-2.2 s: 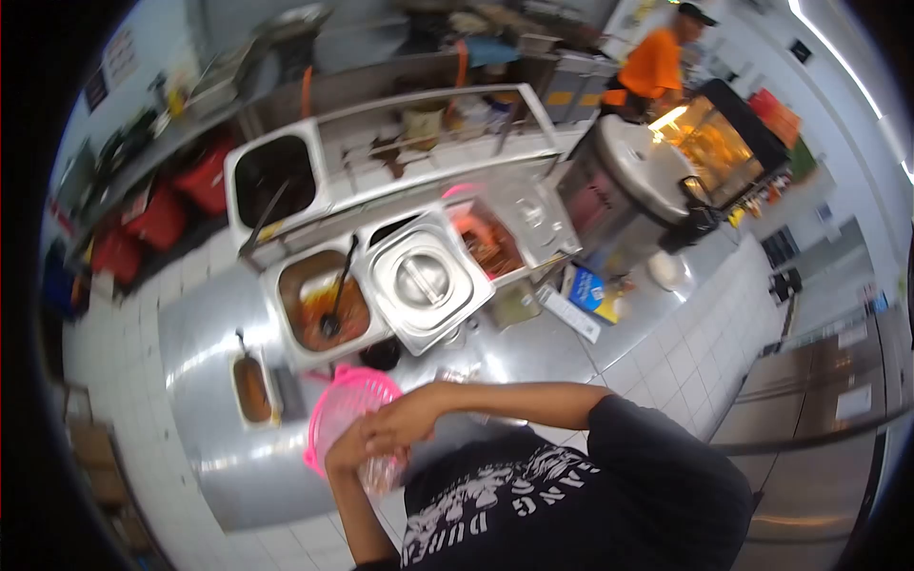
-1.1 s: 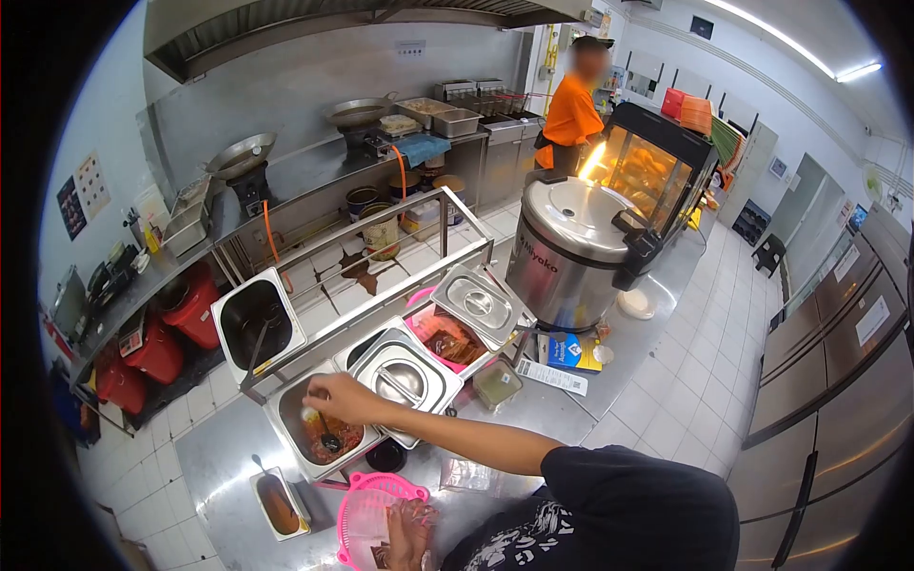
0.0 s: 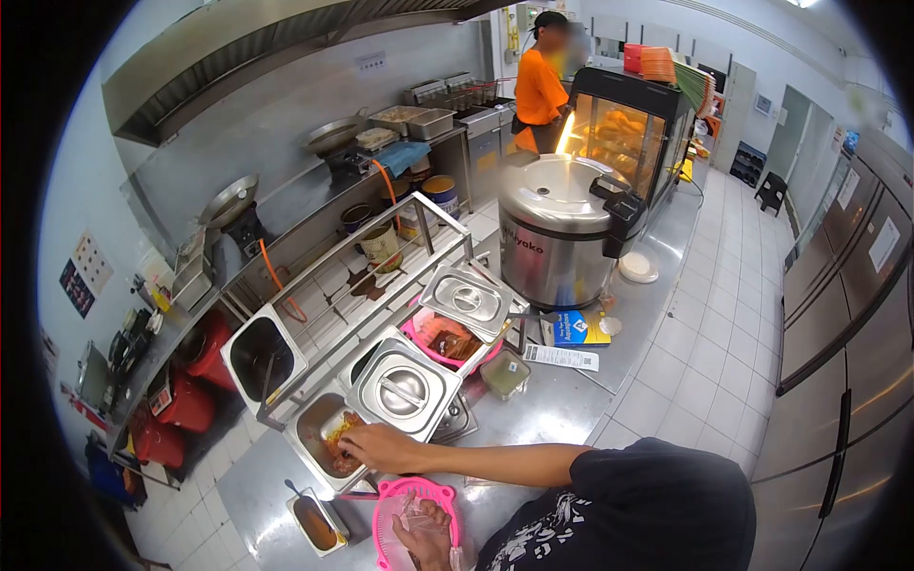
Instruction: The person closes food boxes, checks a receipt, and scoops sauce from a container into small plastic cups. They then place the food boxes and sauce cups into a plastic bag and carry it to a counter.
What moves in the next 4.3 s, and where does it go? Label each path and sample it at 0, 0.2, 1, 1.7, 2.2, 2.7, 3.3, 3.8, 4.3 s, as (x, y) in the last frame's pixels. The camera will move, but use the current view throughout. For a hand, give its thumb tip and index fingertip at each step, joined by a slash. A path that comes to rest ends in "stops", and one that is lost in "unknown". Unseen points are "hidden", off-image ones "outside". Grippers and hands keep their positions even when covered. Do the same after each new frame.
black sauce ladle: (347, 454) (346, 455) (344, 458) (352, 433) (355, 430) (347, 454) (344, 432) (350, 410) (358, 439)
small clear plastic sauce cup: (416, 511) (409, 514) (368, 512) (362, 510) (359, 510) (357, 516) (352, 513) (351, 511) (343, 511)
left hand: (386, 515)/(411, 495) (384, 520)/(406, 498) (377, 510)/(357, 499) (378, 512)/(351, 501) (375, 512)/(350, 502) (371, 516)/(348, 509) (365, 513)/(344, 505) (364, 512)/(344, 504) (354, 511)/(333, 504)
right hand: (346, 449)/(349, 448) (358, 463)/(348, 454) (340, 450)/(343, 449) (361, 407)/(360, 418) (366, 404)/(363, 415) (345, 450)/(346, 449) (350, 399)/(351, 412) (366, 382)/(363, 394) (370, 417)/(368, 425)

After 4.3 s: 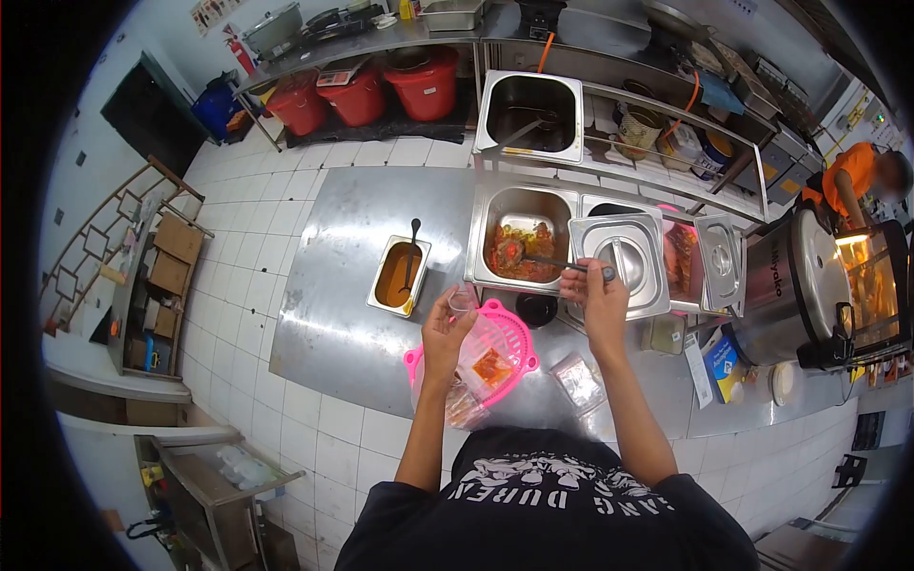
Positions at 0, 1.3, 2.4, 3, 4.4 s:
black sauce ladle: (556, 263) (588, 234) (549, 230) (543, 225) (554, 222)
small clear plastic sauce cup: (461, 301) (502, 256) (499, 250) (489, 248) (484, 248)
left hand: (475, 313)/(458, 287) (519, 271)/(507, 230) (512, 257)/(496, 225) (505, 248)/(484, 222) (502, 248)/(477, 222)
right hand: (596, 261)/(579, 263) (639, 217)/(618, 225) (571, 234)/(564, 232) (577, 237)/(566, 231) (603, 236)/(593, 229)

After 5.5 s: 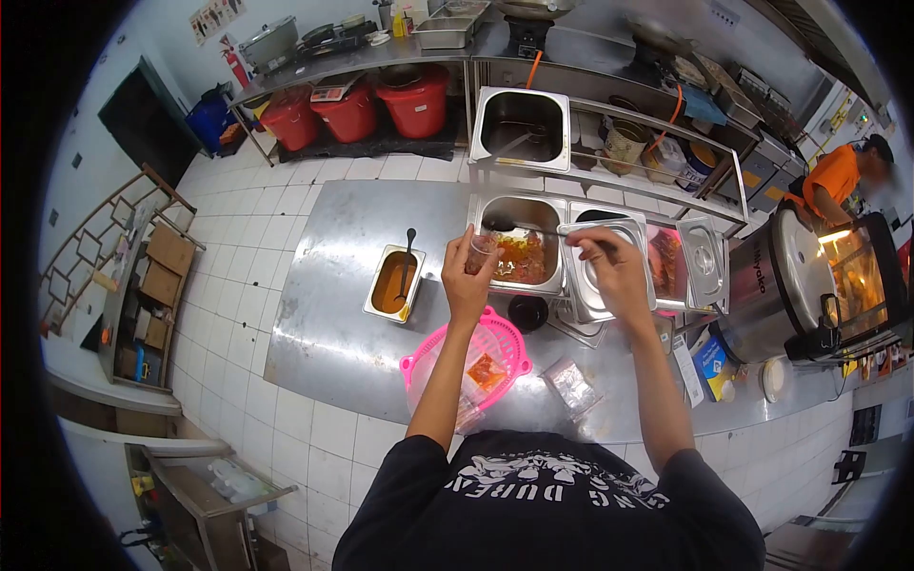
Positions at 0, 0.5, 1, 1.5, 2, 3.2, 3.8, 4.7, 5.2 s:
black sauce ladle: (544, 231) (539, 263) (539, 263) (539, 263) hidden hidden hidden hidden hidden
small clear plastic sauce cup: (481, 251) (487, 255) (564, 292) (645, 348) (747, 466) (784, 442) (791, 401) (811, 409) (830, 425)
left hand: (499, 252)/(475, 227) (512, 256)/(482, 226) (589, 299)/(572, 264) (661, 366)/(660, 341) (761, 478)/(760, 474) (795, 439)/(792, 438) (746, 370)/(739, 366) (743, 365)/(734, 365) (748, 366)/(744, 367)
right hand: (583, 242)/(575, 236) (580, 239)/(587, 213) (592, 324)/(598, 299) (682, 382)/(687, 364) (761, 490)/(764, 484) (796, 444)/(795, 444) (804, 400)/(803, 398) (823, 413)/(821, 413) (838, 429)/(837, 430)

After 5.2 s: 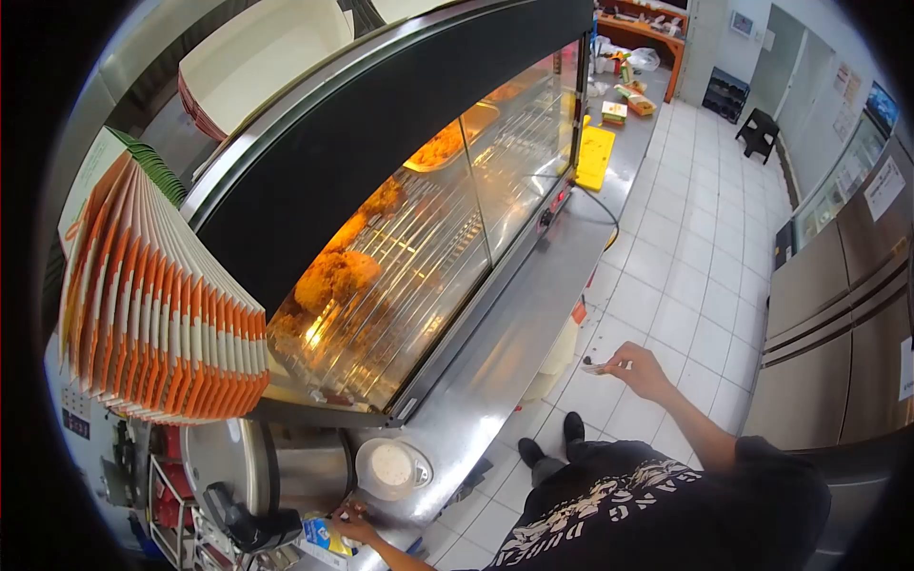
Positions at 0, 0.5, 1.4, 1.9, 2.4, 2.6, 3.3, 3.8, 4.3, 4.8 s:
small clear plastic sauce cup: (593, 367) (582, 352) (678, 169) (646, 92) (635, 96) stops
small orange sauce packet: (350, 510) (448, 406) (631, 171) (651, 122) (650, 105) (646, 91) (637, 71) hidden hidden hidden
left hand: (342, 507)/(343, 508) (378, 521)/(378, 534) (637, 173)/(634, 172) (657, 123)/(654, 121) (655, 103)/(653, 102) (649, 89)/(647, 88) (641, 67)/(639, 67) stops
right hand: (609, 369)/(610, 368) (592, 347)/(591, 344) (685, 154)/(685, 157) (649, 82)/(648, 83) (644, 86)/(641, 84) (646, 93)/(641, 92) (641, 67)/(638, 67) (638, 68)/(636, 69) (636, 70)/(634, 69) (629, 61)/(621, 55)

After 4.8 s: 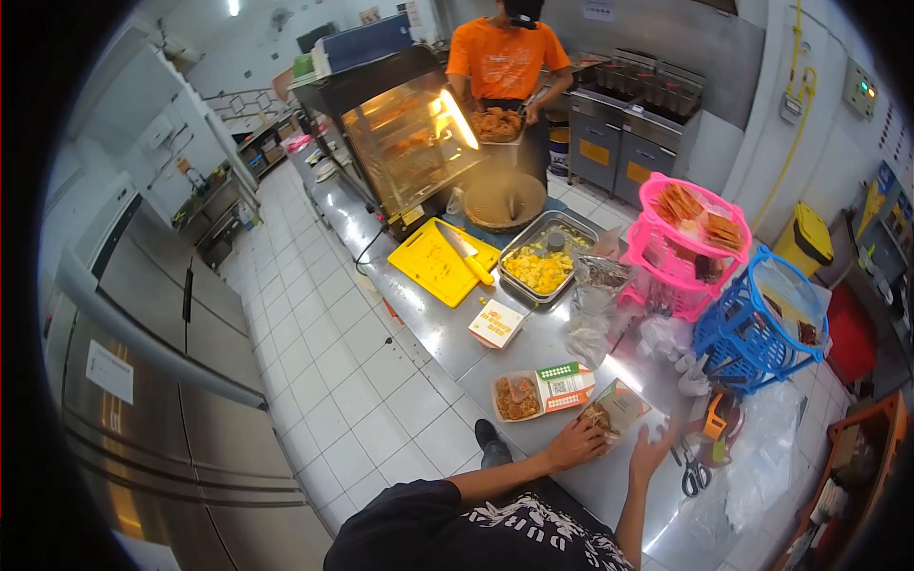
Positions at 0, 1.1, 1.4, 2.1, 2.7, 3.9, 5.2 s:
printed paper food box: (610, 417) (608, 454) (601, 470) (594, 477) (598, 478) (608, 439) (616, 436)
left hand: (602, 448)/(605, 438) (579, 449)/(606, 447) (567, 462)/(596, 463) (588, 465)/(577, 470) (587, 471)/(578, 478) (589, 437)/(587, 445) (593, 439)/(592, 436)
right hand: (646, 428)/(673, 415) (624, 480)/(628, 469) (612, 500)/(618, 493) (622, 473)/(622, 473) (618, 487)/(614, 490) (628, 455)/(620, 453) (634, 450)/(632, 449)

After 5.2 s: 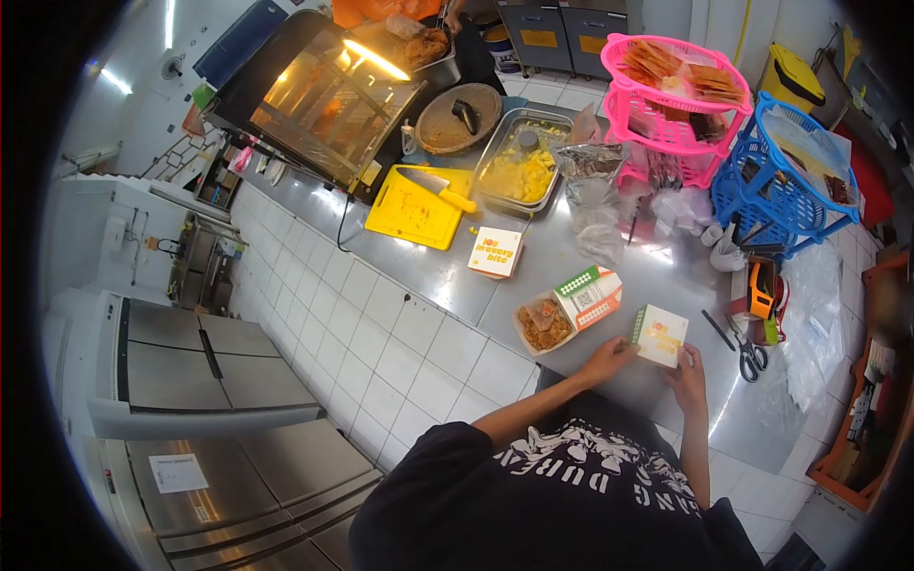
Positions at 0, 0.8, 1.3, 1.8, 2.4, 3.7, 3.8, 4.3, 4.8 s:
printed paper food box: (564, 311) (564, 311) (564, 311) (564, 311) (574, 318) (559, 335) (555, 334) (563, 345) (561, 345)
left hand: (637, 349)/(635, 344) (635, 352)/(638, 348) (639, 359)/(631, 339) (597, 305)/(586, 285) (538, 302)/(531, 293) (505, 338)/(515, 330) (507, 337)/(509, 327) (526, 340)/(521, 337) (523, 339)/(516, 340)
right hand: (683, 349)/(681, 346) (686, 348)/(682, 345) (683, 352)/(684, 346) (682, 332)/(685, 328) (586, 287)/(604, 284) (566, 361)/(560, 349) (565, 358)/(562, 344) (567, 350)/(575, 350) (566, 350)/(567, 356)

